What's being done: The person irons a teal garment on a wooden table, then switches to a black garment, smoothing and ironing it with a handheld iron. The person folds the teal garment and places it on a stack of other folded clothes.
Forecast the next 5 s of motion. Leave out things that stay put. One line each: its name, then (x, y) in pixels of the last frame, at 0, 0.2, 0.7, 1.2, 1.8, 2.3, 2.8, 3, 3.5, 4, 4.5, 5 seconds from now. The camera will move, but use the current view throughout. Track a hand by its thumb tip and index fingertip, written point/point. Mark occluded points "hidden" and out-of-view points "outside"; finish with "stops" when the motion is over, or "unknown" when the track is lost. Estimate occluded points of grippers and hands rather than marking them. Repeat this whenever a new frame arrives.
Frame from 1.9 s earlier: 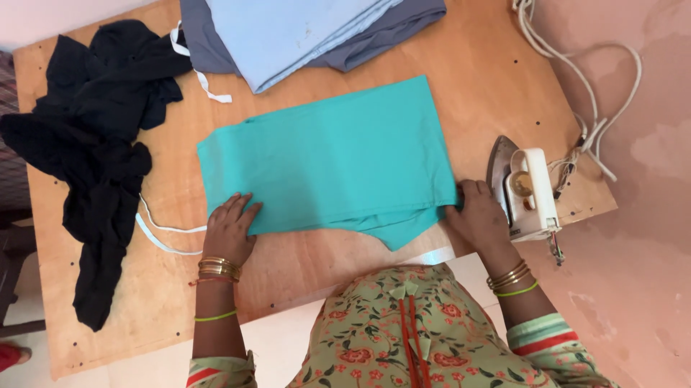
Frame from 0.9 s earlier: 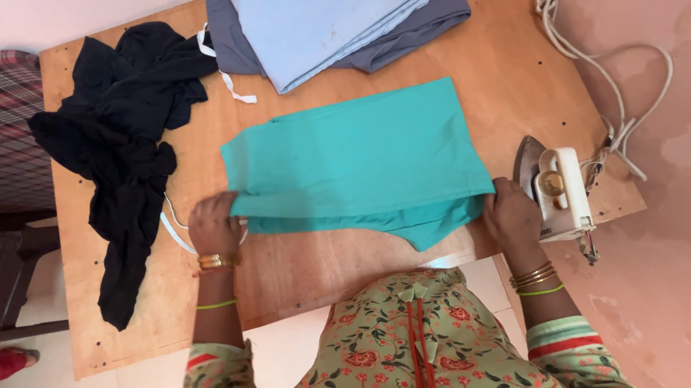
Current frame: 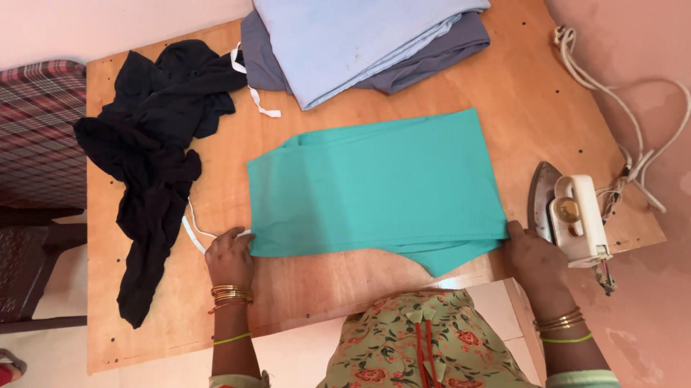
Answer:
white-handled electric iron: (568, 218) (568, 218) (568, 218) (568, 218) (568, 218) (565, 221) (564, 223) (534, 205) (494, 188) (482, 131) (485, 159) (490, 222)
left hand: (242, 245)/(250, 235) (250, 230)/(256, 218) (352, 179)/(336, 150) (351, 157)/(329, 131) (337, 157)/(315, 132) (361, 165)/(334, 135) (442, 227)/(425, 188) (442, 226)/(426, 188) (444, 224)/(433, 189) (446, 224)/(436, 189) unknown
right hand: (512, 239)/(515, 232) (511, 249)/(519, 240) (442, 209)/(471, 174) (419, 150)/(450, 112) (440, 135)/(461, 105) (557, 217)/(598, 178) (558, 219)/(574, 194) (532, 207)/(557, 165) (492, 174)/(511, 142) (481, 104)/(495, 77) (474, 147)/(493, 107) (483, 213)/(495, 179)

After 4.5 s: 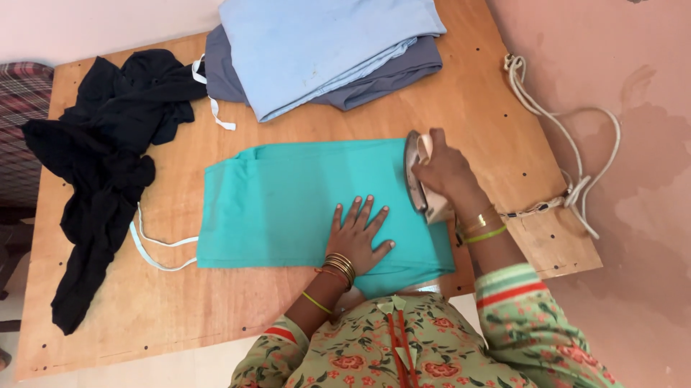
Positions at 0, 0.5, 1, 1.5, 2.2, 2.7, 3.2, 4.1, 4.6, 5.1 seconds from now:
white-handled electric iron: (430, 178) (433, 238) (413, 205) (393, 156) (426, 226) (423, 246) (376, 197) (343, 143) (386, 201) (436, 230)
right hand: (417, 166)/(436, 131) (423, 228)/(437, 197) (399, 190)/(414, 168) (380, 136)/(392, 114) (416, 213)/(423, 185) (411, 249)/(425, 212) (359, 187)/(371, 164) (330, 129)/(340, 108) (372, 186)/(379, 170) (425, 228)/(430, 213)

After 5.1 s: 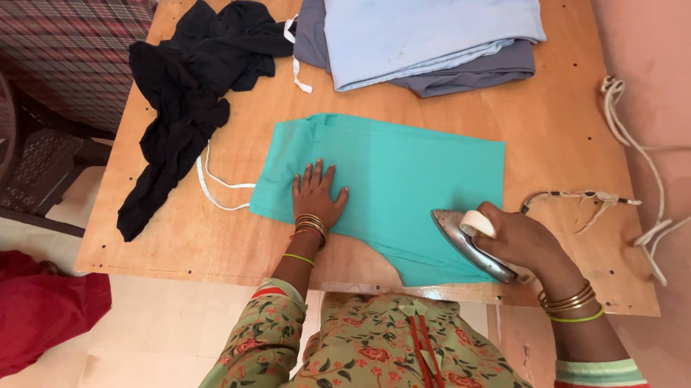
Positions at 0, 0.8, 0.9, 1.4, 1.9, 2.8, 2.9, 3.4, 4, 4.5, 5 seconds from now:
teal drawstring pants: (383, 189) (383, 189) (383, 189) (383, 189) (383, 189) (383, 189) (383, 189) (383, 189) (386, 199) (381, 190) (406, 23)
white-handled electric iron: (483, 242) (386, 187) (377, 172) (357, 117) (366, 158) (552, 246) (575, 251) (610, 257) (626, 260) stops
left hand: (344, 189)/(331, 166) (344, 189)/(331, 170) (346, 190)/(332, 171) (348, 190)/(334, 169) (345, 187)/(329, 167) (351, 191)/(330, 168) (351, 194)/(330, 169) (340, 202)/(322, 177) (318, 154)/(307, 116) (289, 149)/(308, 135) outside
right hand: (474, 237)/(482, 223) (379, 177)/(395, 168) (371, 161)/(388, 154) (351, 98)/(370, 94) (366, 149)/(372, 134) (553, 236)/(567, 221) (578, 241)/(594, 228) (589, 234)/(614, 212) (483, 166)/(508, 159) (492, 152)/(488, 156) outside

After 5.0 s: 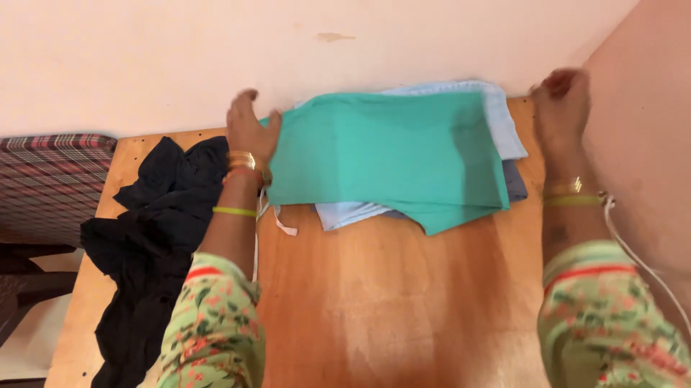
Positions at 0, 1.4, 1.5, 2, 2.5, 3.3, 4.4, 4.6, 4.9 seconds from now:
black T-shirt: (135, 286) (245, 377) (356, 368) (440, 382) outside (490, 343) (429, 248) (406, 197) (408, 268)
left hand: (276, 115)/(253, 97) (330, 366)/(317, 356) outside/(430, 363) (417, 356)/(417, 330) outside/(390, 374) outside/(180, 386) (139, 231)/(147, 210) (7, 240)/(22, 202) (97, 387)/(117, 353)
right hand: (531, 96)/(543, 88) (487, 331)/(488, 325) (501, 335)/(494, 329) outside/(543, 387) outside outside (635, 295)/(626, 285) (671, 258)/(659, 236) (686, 349)/(670, 312)

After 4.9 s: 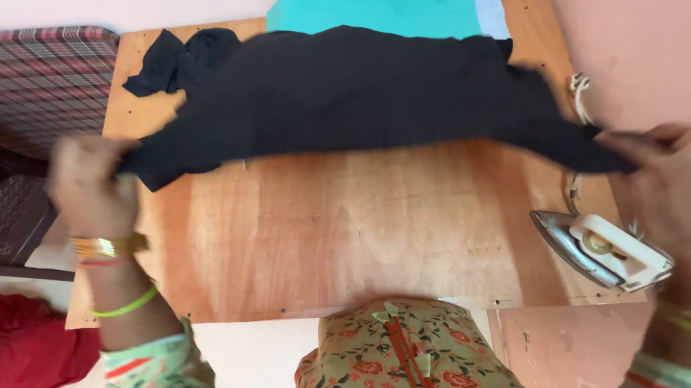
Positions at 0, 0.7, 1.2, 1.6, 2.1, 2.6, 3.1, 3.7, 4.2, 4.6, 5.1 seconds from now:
black T-shirt: (367, 95) (363, 149) (363, 159) (369, 153) (369, 154) (368, 151) (364, 146) (359, 148) (359, 149) (363, 150) (358, 147)
left hand: (115, 176)/(128, 147) (221, 254)/(227, 245) (230, 248)/(232, 231) (350, 208)/(335, 180) (349, 209)/(333, 183) (347, 210)/(332, 184) (470, 292)/(471, 268) (471, 236)/(476, 226) (464, 249)/(468, 242) (445, 299)/(451, 293) (432, 247)/(428, 220)
right hand: (594, 165)/(585, 135) (534, 266)/(528, 259) (503, 243)/(510, 230) (481, 180)/(508, 157) (513, 174)/(527, 171) (527, 200)/(535, 196) (515, 273)/(519, 259) (499, 244)/(516, 238) (524, 268)/(529, 257) (514, 305)/(520, 292) (490, 244)/(507, 247)

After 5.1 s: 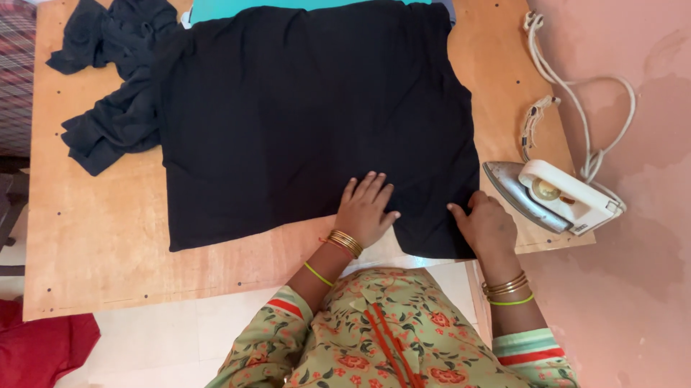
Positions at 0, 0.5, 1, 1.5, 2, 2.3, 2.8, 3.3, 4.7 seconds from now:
white-handled electric iron: (552, 196) (552, 196) (540, 189) (523, 197) (448, 197) (439, 156) (433, 191) (427, 216) (409, 200)
left hand: (397, 214)/(391, 187) (391, 218)/(386, 184) (367, 198)/(352, 167) (405, 242)/(412, 214) (401, 257)/(411, 242) (400, 255)/(410, 243) (382, 198)/(383, 185) (368, 187)/(361, 156) (363, 181)/(359, 152)
right hand: (454, 205)/(471, 207) (467, 238)/(484, 208) (550, 196)/(567, 176) (530, 190)/(556, 181) (451, 184)/(471, 177) (440, 133)/(460, 129) (434, 175)/(456, 162) (431, 206)/(451, 199) (413, 185)/(430, 176)

